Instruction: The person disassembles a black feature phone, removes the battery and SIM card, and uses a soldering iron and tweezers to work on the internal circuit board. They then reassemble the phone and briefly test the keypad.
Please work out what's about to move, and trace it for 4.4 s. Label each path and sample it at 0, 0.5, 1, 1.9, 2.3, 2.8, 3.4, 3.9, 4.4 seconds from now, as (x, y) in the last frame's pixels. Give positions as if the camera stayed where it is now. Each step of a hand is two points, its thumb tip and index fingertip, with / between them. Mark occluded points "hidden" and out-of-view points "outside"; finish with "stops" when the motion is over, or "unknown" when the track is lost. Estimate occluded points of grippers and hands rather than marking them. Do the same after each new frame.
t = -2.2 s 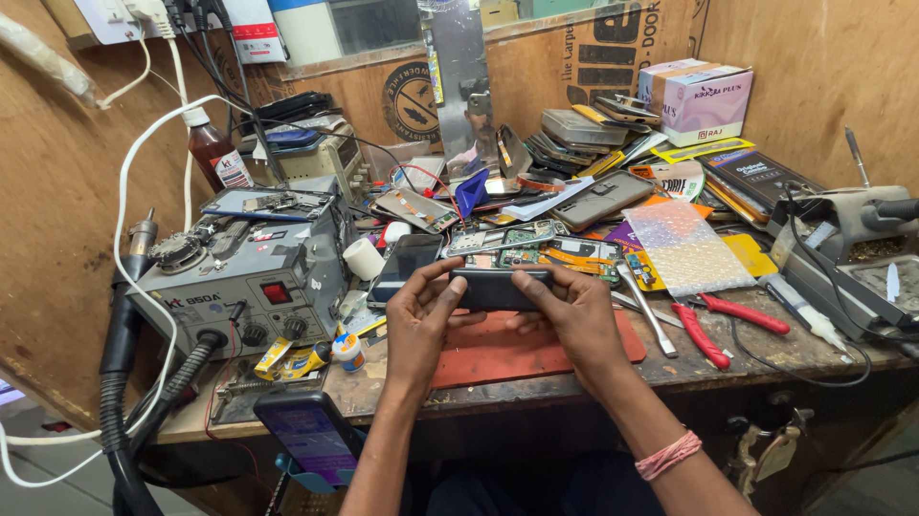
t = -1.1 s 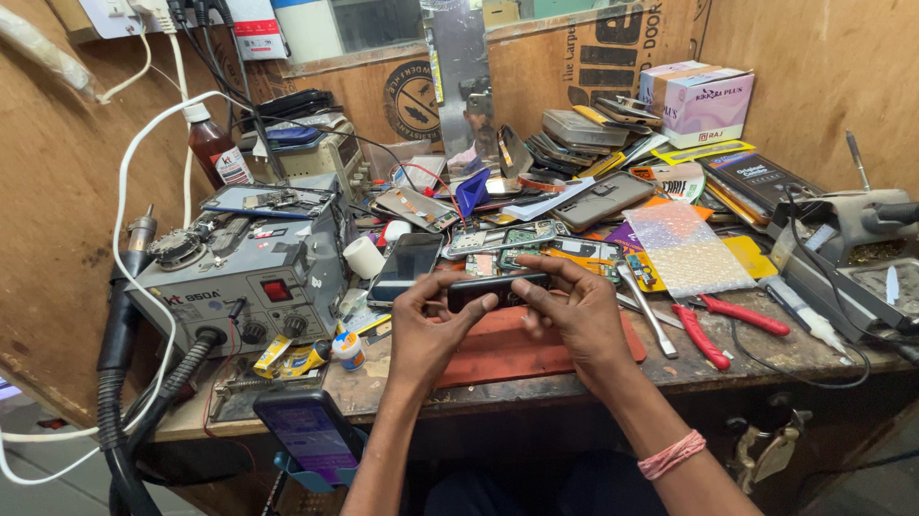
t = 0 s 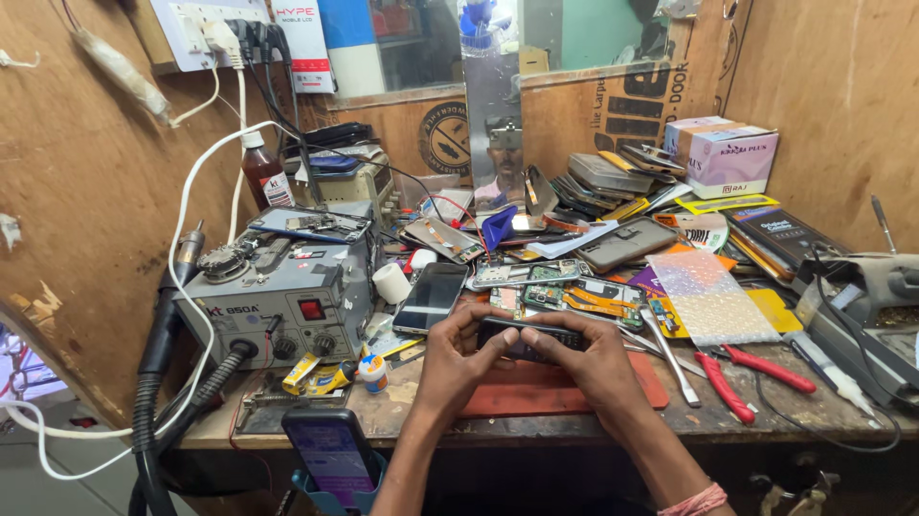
black feature phone: (527, 340) (527, 341) (528, 343) (541, 330) (541, 332) (536, 338) (534, 327) (450, 236) (406, 242)
left hand: (512, 333)/(511, 317) (512, 334)/(511, 323) (510, 335)/(512, 325) (501, 324)/(502, 308) (504, 324)/(505, 312) (508, 328)/(515, 318) (500, 320)/(501, 309) (441, 249)/(432, 251) (424, 241)/(420, 244)
right hand: (531, 341)/(526, 328) (529, 339)/(521, 330) (528, 342)/(520, 331) (523, 340)/(526, 327) (524, 341)/(527, 329) (520, 349)/(518, 331) (541, 332)/(554, 298) (537, 327)/(538, 310) (530, 327)/(535, 317)

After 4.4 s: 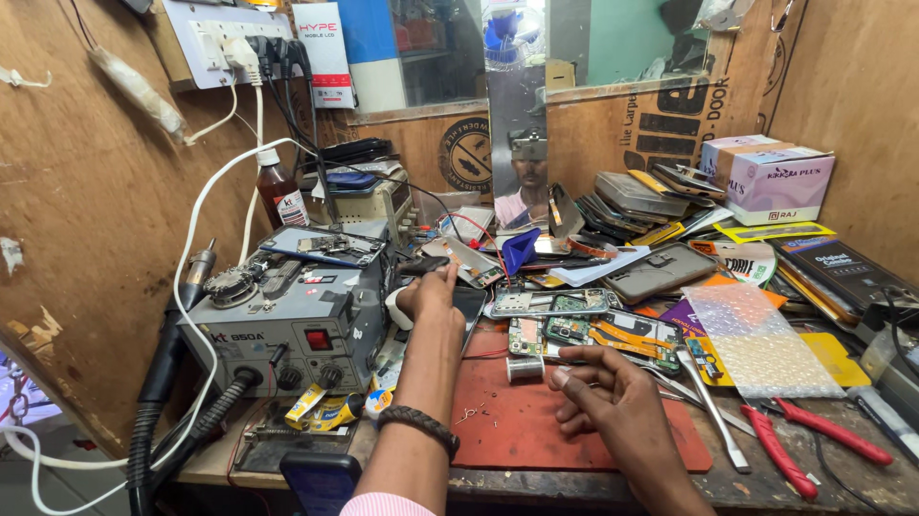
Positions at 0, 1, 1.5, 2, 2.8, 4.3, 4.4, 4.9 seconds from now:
black feature phone: (422, 267) (427, 288) stops
small phone circuit board: (316, 244) hidden hidden (329, 160) (545, 430) (548, 422) (551, 414) (561, 416)
small spool of solder wire: (526, 370) (526, 370) (526, 370) (526, 370) (526, 370) (515, 347) (519, 344) (534, 354)
left hand: (441, 265)/(437, 268) (345, 247)/(323, 234) (315, 249)/(324, 225) (323, 179)/(326, 168) (530, 385)/(539, 354) (523, 357)/(509, 333) (526, 357)/(509, 331) (535, 368)/(528, 340)
right hand: (555, 373)/(561, 359) (559, 373)/(557, 361) (559, 370)/(558, 359) (564, 372)/(561, 359) (606, 352)/(595, 346) (527, 437)/(536, 394) (532, 418)/(547, 381) (558, 387)/(553, 367)

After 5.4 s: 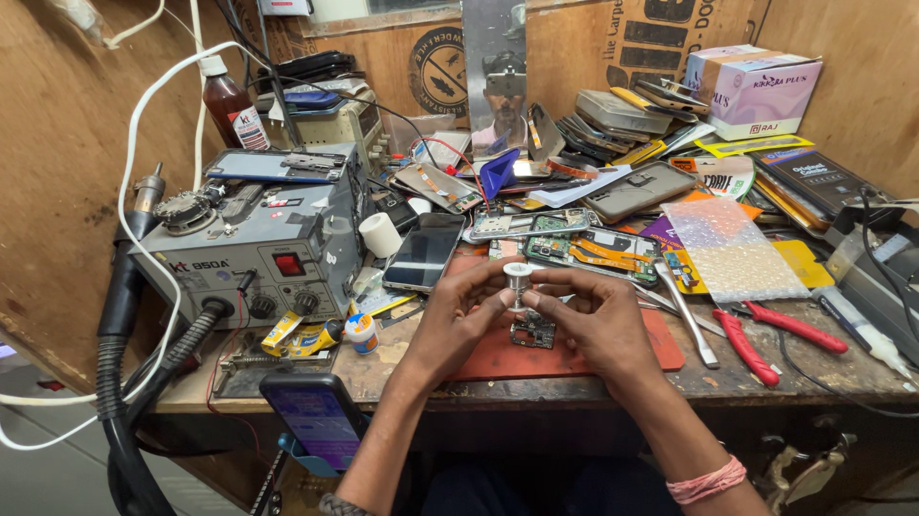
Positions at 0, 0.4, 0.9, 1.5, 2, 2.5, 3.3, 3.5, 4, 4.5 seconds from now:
small phone circuit board: (533, 330) (533, 330) (533, 330) (533, 330) (533, 330) (531, 323) (538, 297) (537, 301) stops
small spool of solder wire: (517, 284) (520, 288) (521, 289) (498, 278) (490, 272) (458, 258) (461, 268) (464, 269) (469, 271) (472, 271)
left hand: (513, 294)/(523, 259) (519, 304)/(526, 259) (518, 307)/(527, 264) (512, 293)/(510, 276) (507, 280)/(509, 268) (462, 259)/(473, 261) (466, 269)/(477, 262) (470, 271)/(481, 264) (490, 271)/(493, 265) (495, 274)/(497, 259)
right hand: (531, 302)/(531, 282) (537, 296)/(530, 280) (541, 294)/(538, 293) (553, 294)/(547, 301) (550, 296)/(540, 300) (545, 311)/(541, 303) (564, 273)/(556, 306) stops

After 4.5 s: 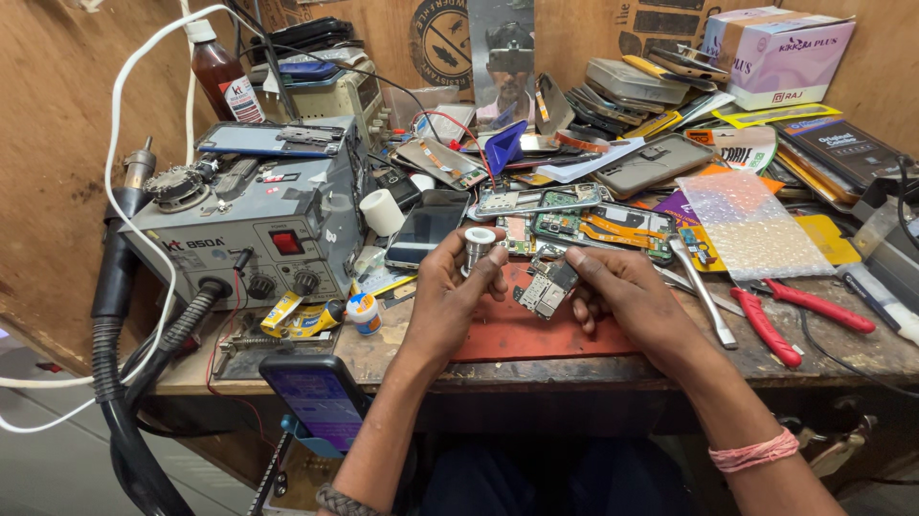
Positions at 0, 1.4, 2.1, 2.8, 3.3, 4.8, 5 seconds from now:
small phone circuit board: (549, 285) (533, 306) (542, 298) (544, 301) (545, 299) (539, 301) (537, 297)
small spool of solder wire: (478, 249) (481, 256) (494, 266) (506, 274) (499, 270) (476, 262) (473, 259)
left hand: (502, 252)/(504, 237) (507, 257)/(504, 246) (525, 273)/(520, 260) (532, 287)/(532, 268) (527, 280)/(521, 261) (503, 265)/(496, 249) (499, 262)/(494, 244)
right hand: (575, 256)/(562, 288) (530, 327)/(531, 293) (548, 293)/(543, 288) (549, 289)/(550, 291) (550, 282)/(552, 285) (566, 310)/(541, 276) (554, 300)/(543, 272)

